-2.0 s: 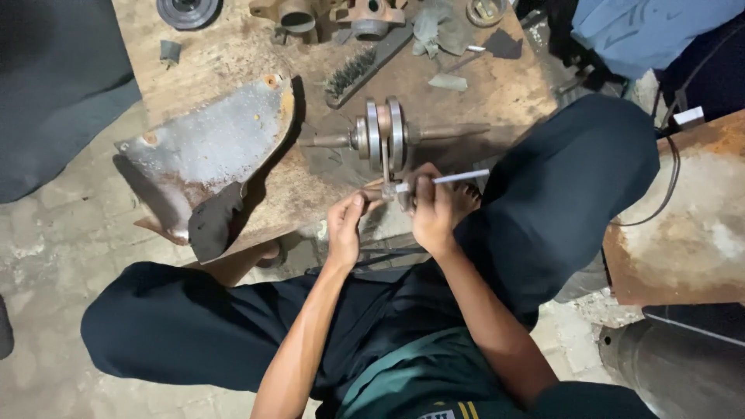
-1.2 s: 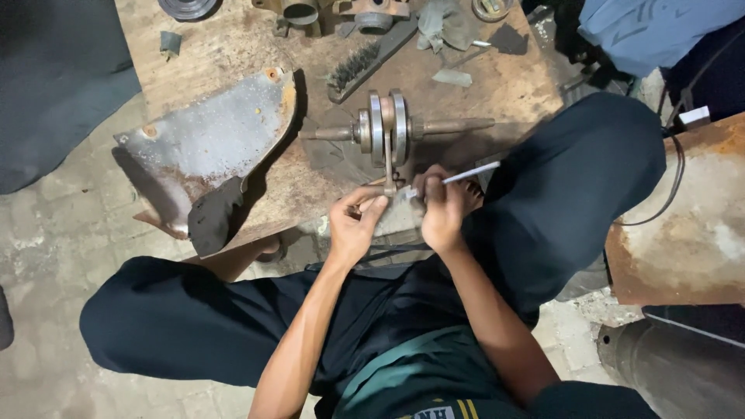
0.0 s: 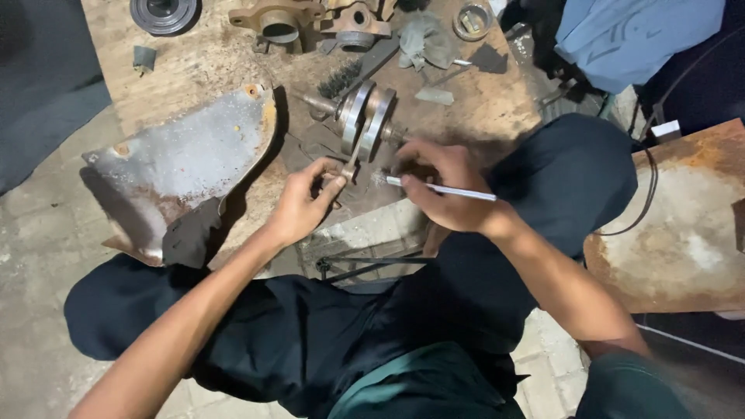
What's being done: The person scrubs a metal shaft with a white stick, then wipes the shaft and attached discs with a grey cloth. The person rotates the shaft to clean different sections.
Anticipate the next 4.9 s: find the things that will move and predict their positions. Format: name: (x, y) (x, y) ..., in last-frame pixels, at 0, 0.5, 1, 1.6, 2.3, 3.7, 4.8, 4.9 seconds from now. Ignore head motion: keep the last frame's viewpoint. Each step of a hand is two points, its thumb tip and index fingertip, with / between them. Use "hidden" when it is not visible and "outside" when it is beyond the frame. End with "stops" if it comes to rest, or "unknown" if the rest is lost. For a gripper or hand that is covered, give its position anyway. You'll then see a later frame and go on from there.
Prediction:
metal crankshaft with discs and connecting rod: (365, 122) (383, 127) stops
thin white stick brush: (440, 189) (434, 175) (430, 180) (426, 196) (425, 205) (432, 187) (431, 198) (434, 190)
left hand: (341, 181)/(345, 175) (369, 191)/(369, 183) (374, 199)/(372, 196) stops
right hand: (406, 172)/(397, 169) (408, 160)/(397, 173) (403, 161)/(399, 178) (394, 183)/(393, 196) (396, 186)/(395, 205) (409, 164)/(402, 182) (405, 181)/(399, 195) (407, 170)/(403, 185)

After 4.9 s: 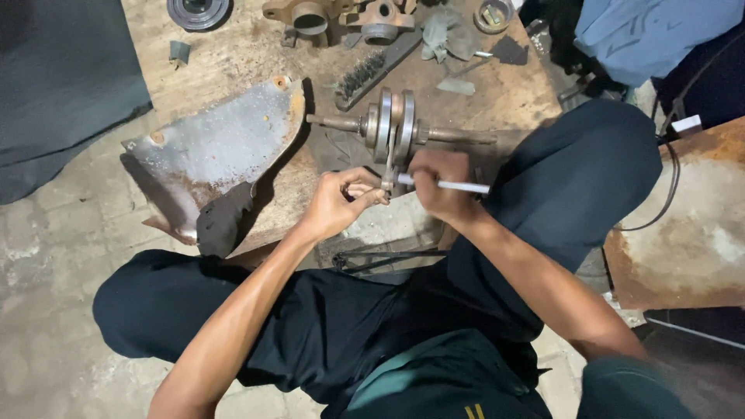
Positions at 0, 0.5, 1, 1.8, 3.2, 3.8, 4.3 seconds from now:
thin white stick brush: (443, 184) (443, 183) (431, 201) (440, 186) (433, 183) (424, 197) (429, 188)
right hand: (417, 165)/(413, 179) (417, 162)/(411, 178) (402, 179)/(401, 200) (413, 167)/(408, 183) (405, 162)/(405, 180) (401, 172)/(395, 191) (409, 164)/(404, 183)

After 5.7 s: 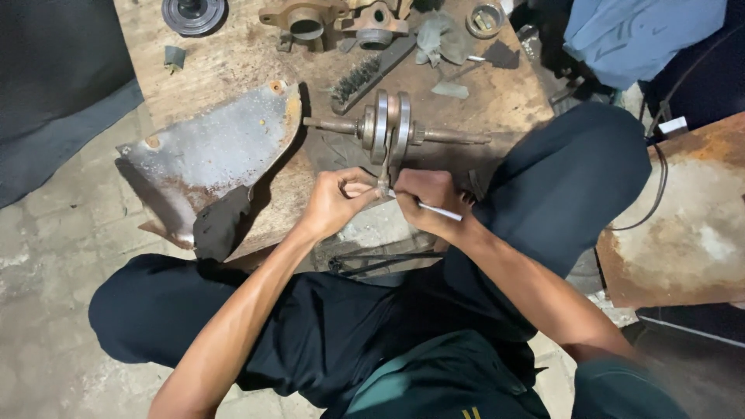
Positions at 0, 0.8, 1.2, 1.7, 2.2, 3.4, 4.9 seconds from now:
thin white stick brush: (424, 206) (428, 204) (428, 212) (445, 221) (426, 217) (425, 227) (427, 222)
right hand: (400, 183)/(397, 202) (409, 179)/(401, 201) (403, 187)/(401, 208) (430, 199)/(419, 203) (416, 189)/(404, 202) (409, 203)/(402, 213) (407, 198)/(402, 209)

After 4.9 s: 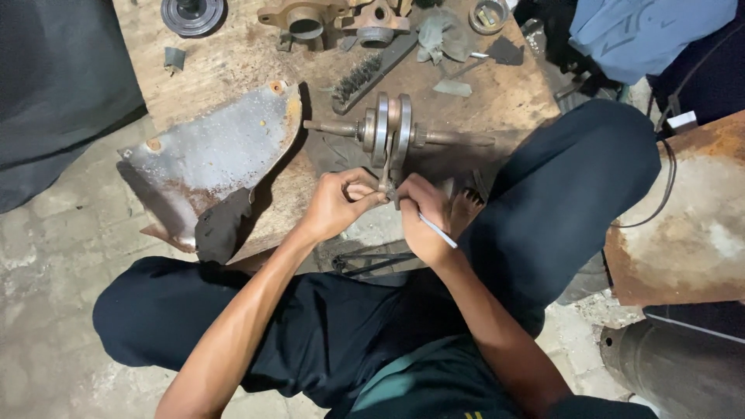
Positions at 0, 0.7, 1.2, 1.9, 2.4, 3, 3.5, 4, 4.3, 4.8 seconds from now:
thin white stick brush: (426, 221) (426, 219) (442, 204) (437, 213) (437, 201) (421, 225) (423, 226) (471, 220) (470, 185) (434, 217)
left hand: (379, 194)/(380, 189) (382, 196)/(382, 192) (382, 199)/(383, 197) (382, 198)/(385, 197) (385, 199)/(387, 196) (385, 199)/(385, 197) (382, 197)/(383, 194) (388, 198)/(385, 189) (386, 201)/(384, 195) (369, 214)/(364, 211)
right hand: (406, 197)/(401, 208) (411, 186)/(402, 198) (418, 183)/(413, 201) (412, 189)/(403, 207) (419, 180)/(412, 197) (409, 195)/(399, 212) (411, 192)/(401, 209) (456, 189)/(449, 187) (435, 167)/(429, 158) (410, 194)/(392, 200)

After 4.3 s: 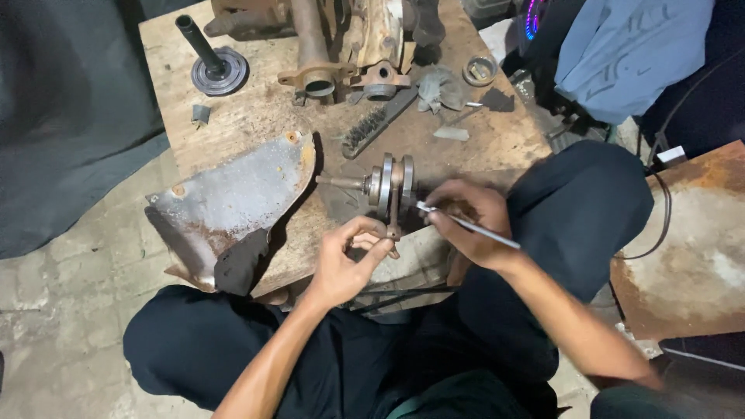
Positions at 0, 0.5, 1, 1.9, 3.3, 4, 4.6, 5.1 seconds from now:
metal crankshaft with discs and connecting rod: (396, 187) (388, 187) (391, 186) (396, 190) (397, 188) (384, 184) (382, 184) (377, 185)
thin white stick brush: (468, 226) (436, 256) (433, 265) (442, 235) (445, 251) (434, 238) (407, 251) (403, 251)
left hand: (390, 242)/(388, 236) (374, 254)/(369, 251) (373, 251)/(369, 251) (382, 256)/(376, 255) (389, 245)/(382, 249) (361, 241)/(356, 235) (349, 245)/(348, 241) (345, 244)/(348, 239)
right hand: (434, 210)/(428, 202) (412, 235)/(395, 241) (407, 249)/(401, 256) (415, 231)/(419, 234) (411, 233)/(437, 249) (404, 218)/(401, 227) (390, 232)/(375, 238) (380, 236)/(374, 245)

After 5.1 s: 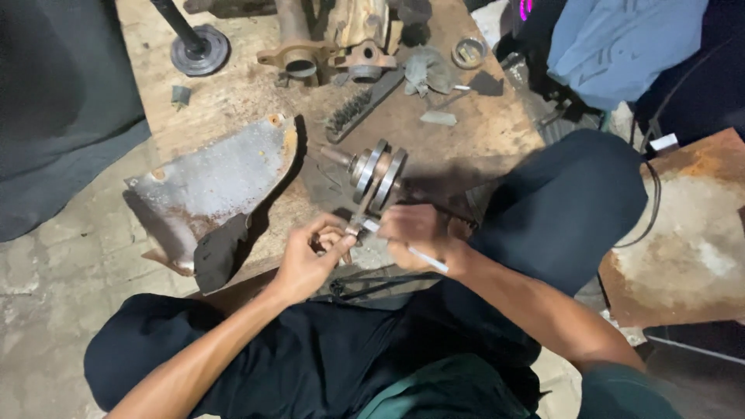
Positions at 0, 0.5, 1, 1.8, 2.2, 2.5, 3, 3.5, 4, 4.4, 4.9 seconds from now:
thin white stick brush: (406, 247) (421, 231) (416, 237) (427, 231) (447, 226) (428, 224) (420, 245) (424, 228) (421, 226) (427, 222) (420, 232)
left hand: (347, 238)/(349, 233) (356, 239)/(356, 237) (359, 240)/(355, 238) (358, 236)/(354, 233) (362, 241)/(358, 237) (363, 238)/(357, 235) (364, 235)/(357, 232) (362, 238)/(358, 234) (362, 234)/(358, 229) (365, 231)/(361, 227) (356, 233)/(353, 232)
right hand: (383, 231)/(376, 240) (403, 212)/(406, 230) (393, 218)/(402, 236) (403, 213)/(409, 228) (428, 210)/(419, 221) (405, 213)/(409, 227) (395, 230)/(399, 242) (404, 212)/(407, 226) (404, 205)/(408, 222) (406, 201)/(411, 218) (404, 211)/(403, 219)

